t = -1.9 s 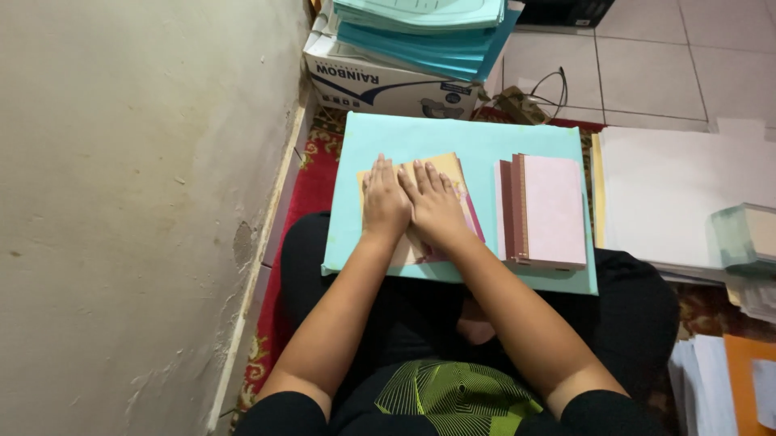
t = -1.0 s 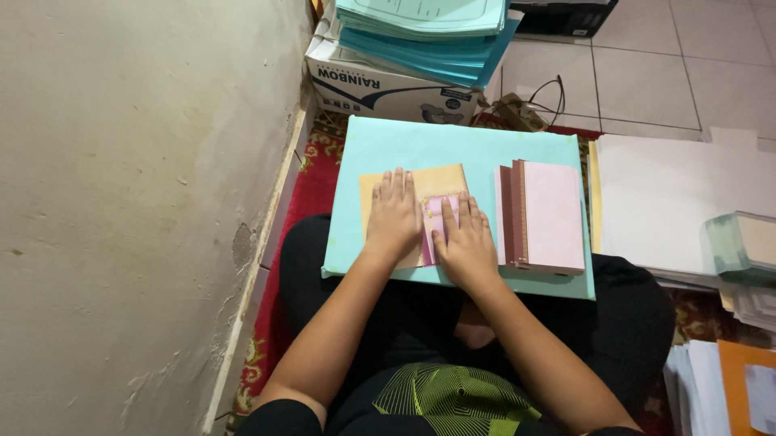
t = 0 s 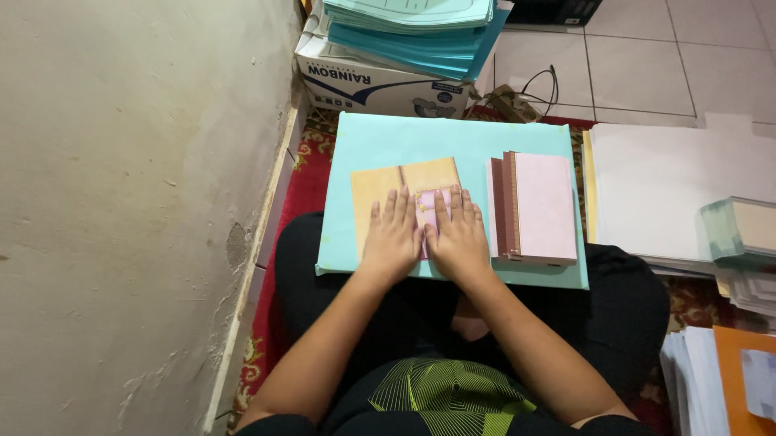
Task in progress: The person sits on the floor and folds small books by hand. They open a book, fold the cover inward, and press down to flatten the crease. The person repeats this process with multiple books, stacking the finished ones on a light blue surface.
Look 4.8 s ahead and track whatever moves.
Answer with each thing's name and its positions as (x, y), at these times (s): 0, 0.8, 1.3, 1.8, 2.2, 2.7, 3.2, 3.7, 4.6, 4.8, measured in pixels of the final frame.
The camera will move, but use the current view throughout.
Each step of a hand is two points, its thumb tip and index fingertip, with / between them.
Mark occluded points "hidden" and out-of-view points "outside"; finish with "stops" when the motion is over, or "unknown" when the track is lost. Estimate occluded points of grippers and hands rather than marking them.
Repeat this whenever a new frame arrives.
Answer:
pink and yellow folded card cover: (540, 205) (540, 205) (540, 205) (540, 205) (539, 203) (538, 202) (543, 204) (404, 210) (418, 217) (417, 199)
left hand: (423, 229)/(413, 198) (421, 224)/(412, 194) (419, 233)/(414, 200) (418, 233)/(412, 200) (419, 233)/(414, 200) (419, 233)/(413, 201) (417, 240)/(424, 222) (402, 214)/(406, 207) (391, 224)/(393, 205) (393, 217)/(395, 205)
right hand: (426, 226)/(437, 195) (426, 227)/(438, 196) (467, 238)/(464, 225) (506, 236)/(549, 214) (512, 231)/(550, 212) (494, 240)/(545, 211) (574, 213)/(573, 204) (412, 286)/(411, 261) (451, 256)/(460, 220) (480, 264)/(498, 219)

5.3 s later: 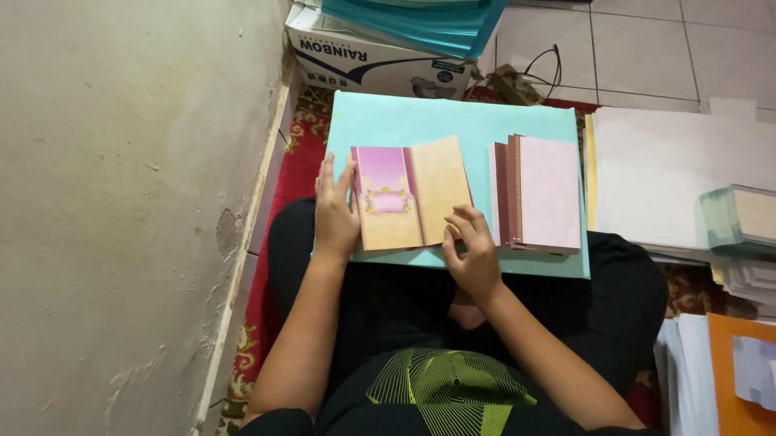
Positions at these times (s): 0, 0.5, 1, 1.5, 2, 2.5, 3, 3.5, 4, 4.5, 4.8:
pink and yellow folded card cover: (412, 196) (408, 178) (414, 186) (415, 202) (409, 197) stops
left hand: (356, 192)/(356, 163) (359, 193)/(355, 188) (473, 245)/(454, 212) (384, 202)/(378, 188) (398, 212)/(378, 190) (406, 215)/(383, 180) (403, 213)/(381, 180) (389, 207)/(374, 182) (386, 207)/(373, 182) (385, 204)/(373, 180) (404, 188)/(405, 159)
right hand: (446, 232)/(443, 219) (443, 236)/(468, 199) (423, 271)/(433, 235) (471, 215)/(482, 178) (445, 228)/(458, 199) (411, 218)/(403, 188) (410, 217)/(398, 184) (400, 194)/(390, 162) (408, 197)/(393, 166) (409, 223)/(408, 190) (409, 227)/(409, 192)

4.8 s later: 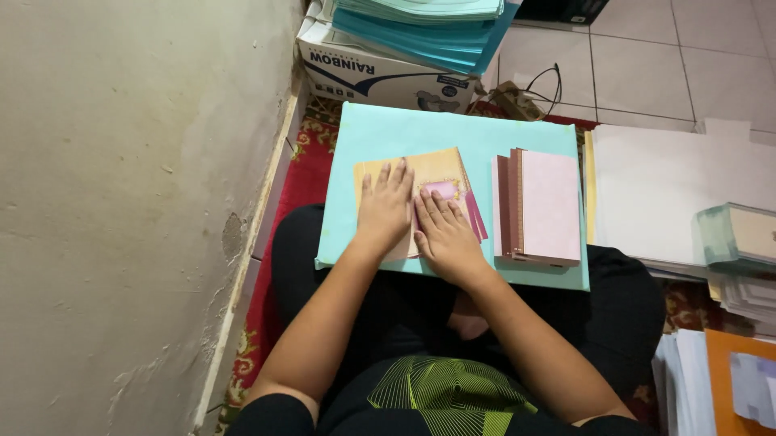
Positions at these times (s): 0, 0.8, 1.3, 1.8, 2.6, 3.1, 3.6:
pink and yellow folded card cover: (411, 206) (412, 206) (415, 205) (364, 214) (355, 222) (388, 219) (417, 200)
stack of open yellow and purple card covers: (413, 206) (413, 206) (413, 206) (389, 213) (361, 221) (388, 219) (418, 201)
left hand: (411, 197)/(412, 169) (415, 220)/(413, 191) (355, 204)/(326, 182) (331, 197)/(320, 190) (319, 206)/(316, 196) (355, 210)/(344, 189) (368, 207)/(354, 193)
right hand: (415, 235)/(416, 200) (417, 229)/(419, 195) (446, 217)/(466, 185) (398, 241)/(402, 210) (396, 241)/(390, 219) (426, 235)/(434, 199) (477, 208)/(480, 210)

